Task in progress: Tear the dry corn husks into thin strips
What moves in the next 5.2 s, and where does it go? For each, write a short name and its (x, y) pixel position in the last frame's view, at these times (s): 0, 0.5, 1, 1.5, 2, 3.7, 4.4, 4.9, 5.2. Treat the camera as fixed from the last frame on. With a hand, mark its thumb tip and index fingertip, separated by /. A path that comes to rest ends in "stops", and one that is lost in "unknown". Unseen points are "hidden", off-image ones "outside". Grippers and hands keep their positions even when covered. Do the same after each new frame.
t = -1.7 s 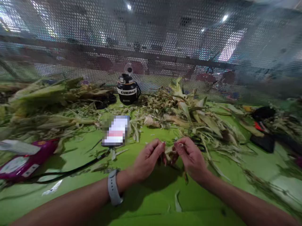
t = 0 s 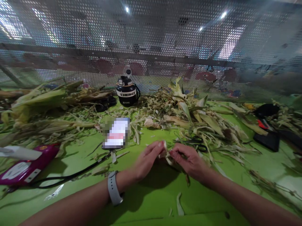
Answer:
small bundle of pale husk strips: (168, 154) (167, 150) (168, 153) (173, 158) (165, 146) (172, 156) (173, 168) (168, 155) (169, 156)
left hand: (164, 144)/(164, 154) (174, 156)/(171, 156) (173, 159)/(174, 165) (176, 162)/(176, 168) (166, 144)/(166, 153) (175, 159)/(165, 173) (181, 172)/(177, 181) (173, 155)/(171, 165) (173, 156)/(173, 164)
right hand: (171, 152)/(175, 162) (172, 148)/(180, 159) (172, 147)/(179, 157) (173, 148)/(179, 157) (169, 153)/(171, 161) (174, 146)/(183, 156) (167, 155)/(177, 166) (171, 153)/(179, 169) (170, 150)/(179, 162)

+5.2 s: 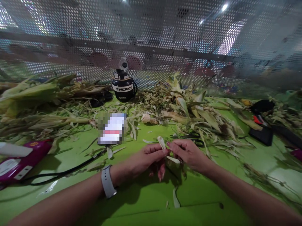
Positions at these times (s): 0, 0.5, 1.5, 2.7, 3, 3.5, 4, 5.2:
small bundle of pale husk strips: (166, 151) (162, 136) (161, 142) (160, 140) (159, 141) (162, 145) (163, 144) (167, 160)
left hand: (171, 151)/(171, 159) (162, 140)/(167, 138) (168, 148)/(169, 136) (162, 140)/(163, 142) (158, 138)/(163, 140) (163, 140)/(167, 143) (165, 146)/(167, 148) (175, 160)/(175, 170)
right hand: (167, 145)/(176, 157) (166, 150)/(166, 154) (161, 151)/(167, 161) (168, 143)/(163, 136) (166, 146)/(167, 152) (170, 145)/(167, 152) (165, 149)/(159, 151) (168, 150)/(173, 163)

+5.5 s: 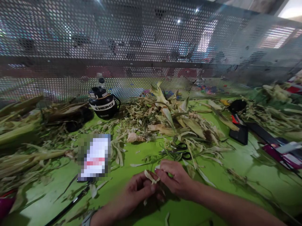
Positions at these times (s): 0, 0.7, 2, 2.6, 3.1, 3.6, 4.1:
small bundle of pale husk strips: (154, 182) (151, 167) (152, 176) (151, 176) (154, 182) (149, 170) (148, 175)
left hand: (158, 186)/(159, 188) (153, 173)/(153, 164) (156, 180)/(152, 184) (153, 175)/(150, 180) (159, 181)/(154, 187) (149, 166)/(151, 173) (156, 173)/(151, 144)
right hand: (156, 173)/(165, 183) (155, 168)/(159, 177) (157, 175)/(166, 184) (173, 146)/(179, 157) (177, 157)/(178, 155) (177, 148)/(181, 149) (161, 157)/(164, 159)

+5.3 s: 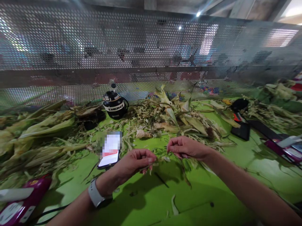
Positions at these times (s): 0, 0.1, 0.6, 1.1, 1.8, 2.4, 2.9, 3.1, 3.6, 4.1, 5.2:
small bundle of pale husk strips: (158, 161) (158, 162) (155, 160) (151, 160) (151, 161) (159, 163) (155, 157) (154, 155) (159, 154) (157, 159) (153, 153)
left hand: (155, 161)/(155, 161) (157, 171)/(161, 163) (149, 152)/(149, 150) (142, 135)/(144, 136) (147, 151)/(145, 156) (157, 170)/(159, 164) (154, 155)/(154, 158) (154, 153)/(153, 156) (157, 159)/(158, 158) (161, 162)/(160, 165) (157, 153)/(155, 158)
right hand: (168, 149)/(170, 152) (168, 147)/(169, 150) (188, 137)/(189, 139) (194, 148)/(189, 144) (162, 151)/(161, 156) (161, 151)/(164, 155) (161, 148)/(162, 148) (158, 156)/(163, 158) (160, 151)/(165, 154) (157, 155)/(163, 159) (158, 154)/(164, 158)

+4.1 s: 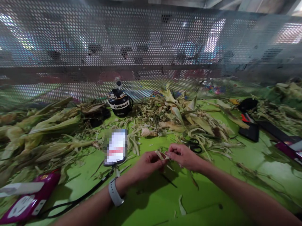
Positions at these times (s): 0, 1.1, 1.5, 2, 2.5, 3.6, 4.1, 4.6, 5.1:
small bundle of pale husk strips: (164, 158) (160, 153) (160, 154) (161, 155) (160, 152) (161, 152) (152, 142) (159, 150) (166, 160)
left hand: (169, 161)/(168, 165) (164, 153)/(161, 157) (163, 154)/(162, 158) (165, 156)/(163, 158) (162, 152)/(162, 159) (161, 153)/(163, 157) (154, 146)/(155, 147) unknown
right hand: (164, 154)/(170, 158) (165, 153)/(171, 158) (165, 154)/(170, 160) (165, 156)/(170, 160) (175, 138)/(175, 142) (167, 157)/(167, 160) (168, 178)/(168, 181) (168, 134)/(168, 135) (171, 130)/(171, 131)

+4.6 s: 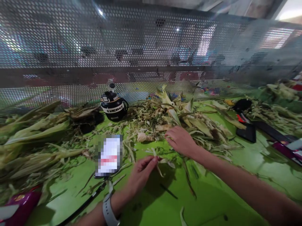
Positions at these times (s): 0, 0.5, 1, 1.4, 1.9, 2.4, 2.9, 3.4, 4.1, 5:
small bundle of pale husk strips: (156, 158) (164, 168) (164, 171) (164, 171) (164, 171) (163, 172) (160, 172) (160, 170) (159, 168) (165, 173)
broad pale husk leaf: hidden hidden hidden hidden hidden (187, 125) (150, 154) (168, 146) stops
large yellow-green corn husk: (164, 97) (164, 97) (164, 97) (164, 97) (164, 97) (164, 97) (164, 97) (165, 96) (170, 83) (161, 106)
right hand: (166, 139)/(165, 140) (168, 134)/(169, 135) (190, 119)/(189, 120) (202, 110)/(197, 111) (196, 131)/(193, 131) (186, 123)/(188, 126) (151, 153)/(152, 153) (171, 107)/(170, 109) (176, 88)/(176, 91) (173, 119)/(173, 111)

